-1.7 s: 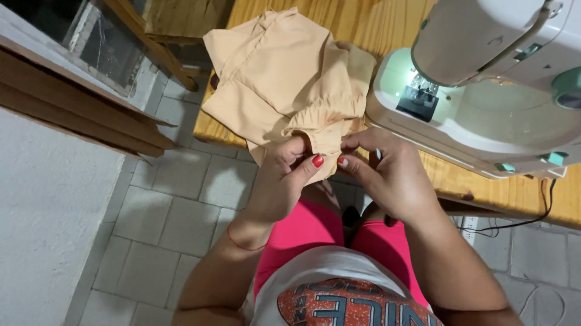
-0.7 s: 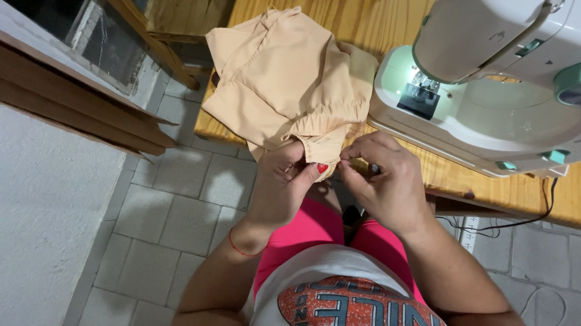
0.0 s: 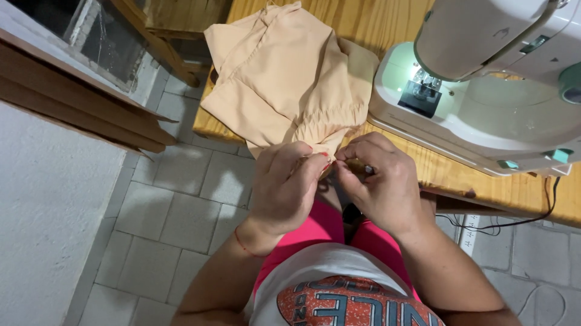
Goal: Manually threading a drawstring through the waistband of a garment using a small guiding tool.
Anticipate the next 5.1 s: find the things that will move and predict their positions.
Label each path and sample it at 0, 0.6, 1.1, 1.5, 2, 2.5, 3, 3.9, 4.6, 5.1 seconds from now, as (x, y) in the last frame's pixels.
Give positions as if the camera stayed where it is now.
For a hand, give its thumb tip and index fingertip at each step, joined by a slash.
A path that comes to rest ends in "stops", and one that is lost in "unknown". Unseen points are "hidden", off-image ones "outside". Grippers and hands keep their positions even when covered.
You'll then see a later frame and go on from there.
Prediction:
scissors with red and black handles: (369, 171) (374, 200) (368, 200) (369, 200) (368, 199) (370, 199) (369, 185) (378, 195) (362, 188) (370, 179)
left hand: (323, 160)/(325, 157) (317, 171)/(327, 167) (318, 166)/(325, 173) (324, 168)/(325, 160) (331, 169)/(322, 170) (324, 161)/(321, 171) (327, 182)/(335, 195) (328, 164)/(322, 137) (319, 161)/(313, 119) (316, 161)/(312, 120)
right hand: (340, 162)/(341, 160) (338, 159)/(332, 161) (333, 162)/(337, 167) (336, 158)/(338, 162) (338, 152)/(337, 159) (338, 150)/(337, 156) (349, 184)/(323, 153) (331, 184)/(328, 182) (339, 174)/(334, 170) (365, 197)/(357, 159)

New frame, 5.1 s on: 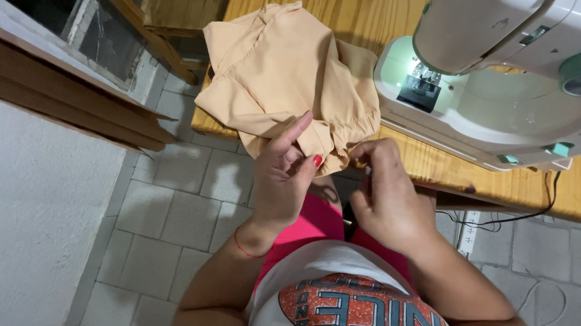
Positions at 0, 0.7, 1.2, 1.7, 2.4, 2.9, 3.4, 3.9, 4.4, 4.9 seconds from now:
scissors with red and black handles: (369, 174) (420, 169) (427, 160) (435, 158) (431, 158) (416, 180) (406, 181) (374, 177) (375, 190) (373, 190)
left hand: (314, 157)/(310, 115) (311, 160)/(312, 116) (319, 157)/(312, 116) (323, 158)/(314, 117) (327, 156)/(321, 115) (326, 156)/(315, 116) (327, 158)/(314, 120) (331, 154)/(315, 114) stops
right hand: (364, 193)/(356, 154) (372, 166)/(349, 155) (361, 161)/(348, 159) (356, 153)/(351, 157) (361, 155)/(351, 155) (352, 162)/(354, 156) (344, 160)/(342, 152) (339, 167)/(343, 164) (339, 165)/(344, 163) (340, 162)/(343, 159)

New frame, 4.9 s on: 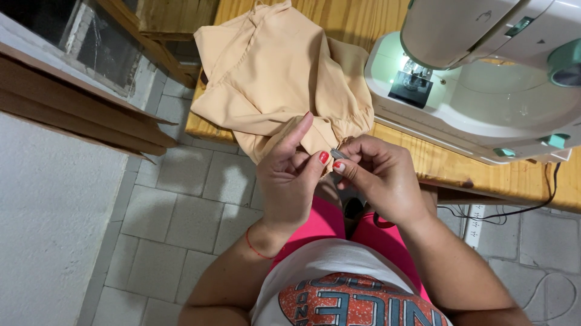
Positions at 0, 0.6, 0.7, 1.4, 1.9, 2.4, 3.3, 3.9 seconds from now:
scissors with red and black handles: (367, 188) (365, 189) (366, 188) (380, 181) (372, 171) (400, 185) (421, 181) (423, 179)
left hand: (324, 155)/(308, 117) (322, 156)/(306, 121) (322, 158)/(305, 123) (322, 154)/(308, 116) (322, 156)/(311, 118) (322, 156)/(317, 119) (340, 153)/(331, 115) (341, 153)/(329, 116)
right hand: (333, 161)/(335, 158) (333, 160)/(334, 158) (334, 161)/(335, 158) (336, 158)/(336, 159) (349, 155)/(337, 149) (356, 168)/(350, 148) (343, 161)/(352, 159) (342, 160)/(355, 159)

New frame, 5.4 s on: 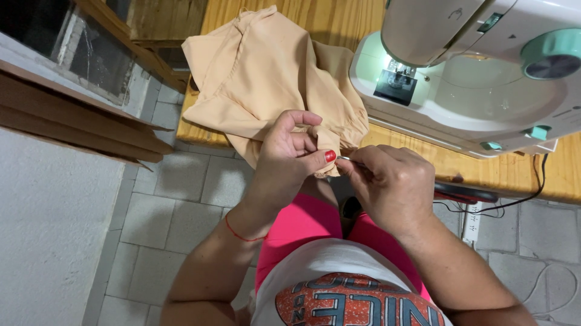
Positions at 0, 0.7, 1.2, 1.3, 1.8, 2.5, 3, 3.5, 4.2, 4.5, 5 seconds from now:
scissors with red and black handles: (427, 183) (411, 176) (421, 183) (420, 183) (420, 182) (421, 181) (432, 187) (414, 183) (414, 183) (410, 184) (402, 188)
left hand: (334, 153)/(320, 122) (330, 151)/(315, 123) (334, 153)/(317, 123) (334, 155)/(317, 123) (333, 158)/(322, 122) (332, 160)/(323, 125) (333, 161)/(325, 125) (336, 158)/(324, 130) (334, 160)/(317, 129) (337, 157)/(317, 127) (341, 156)/(316, 135)
right hand: (340, 160)/(352, 160) (364, 156)/(360, 132) (349, 163)/(350, 163) (344, 165)/(351, 163) (340, 166)/(351, 166) (340, 165)/(352, 167) (350, 166)/(355, 165) (338, 165)/(349, 165) (340, 168)/(351, 166) (340, 167)/(354, 167) (345, 168)/(356, 173)

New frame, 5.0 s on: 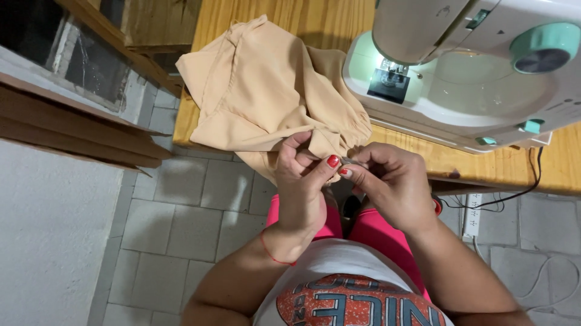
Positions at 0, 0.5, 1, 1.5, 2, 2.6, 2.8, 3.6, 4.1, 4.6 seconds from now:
scissors with red and black handles: (398, 187) (398, 185) (397, 183) (393, 184) (389, 184) (384, 171) (375, 176) (381, 189) (378, 184) (377, 171)
left hand: (336, 156)/(310, 136) (338, 155)/(311, 133) (339, 156)/(310, 133) (341, 155)/(315, 134) (342, 156)/(317, 137) (327, 149)/(302, 131) (327, 158)/(310, 133) (344, 143)/(344, 135) (338, 156)/(341, 155) (332, 157)/(333, 156)
right hand: (341, 169)/(351, 172) (343, 164)/(352, 168) (342, 164)/(350, 168) (343, 161)/(350, 163) (338, 161)/(345, 162) (351, 161)/(361, 138) (344, 169)/(354, 138) (344, 159)/(344, 161) (341, 158)/(359, 168) (345, 166)/(348, 162)

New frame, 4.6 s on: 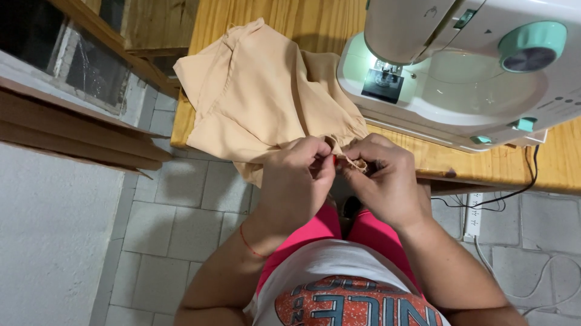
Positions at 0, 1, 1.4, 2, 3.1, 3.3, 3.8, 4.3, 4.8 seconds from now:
scissors with red and black handles: (372, 170) (375, 183) (377, 182) (379, 185) (385, 186) (387, 186) (382, 183) (378, 184) (383, 183)
left hand: (327, 156)/(328, 156) (336, 160)/(337, 161) (336, 157)/(338, 158) (342, 159)/(346, 157) (342, 159)/(344, 163) (342, 161)/(341, 165) (336, 158)/(336, 160) (340, 158)/(340, 158) (335, 156)/(340, 158)
right hand: (340, 166)/(343, 161) (335, 159)/(341, 159) (342, 154)/(344, 153) (346, 150)/(351, 158) (338, 155)/(349, 165) (338, 157)/(348, 164) (334, 166)/(347, 161) (336, 161)/(349, 162) (342, 161)/(356, 164)

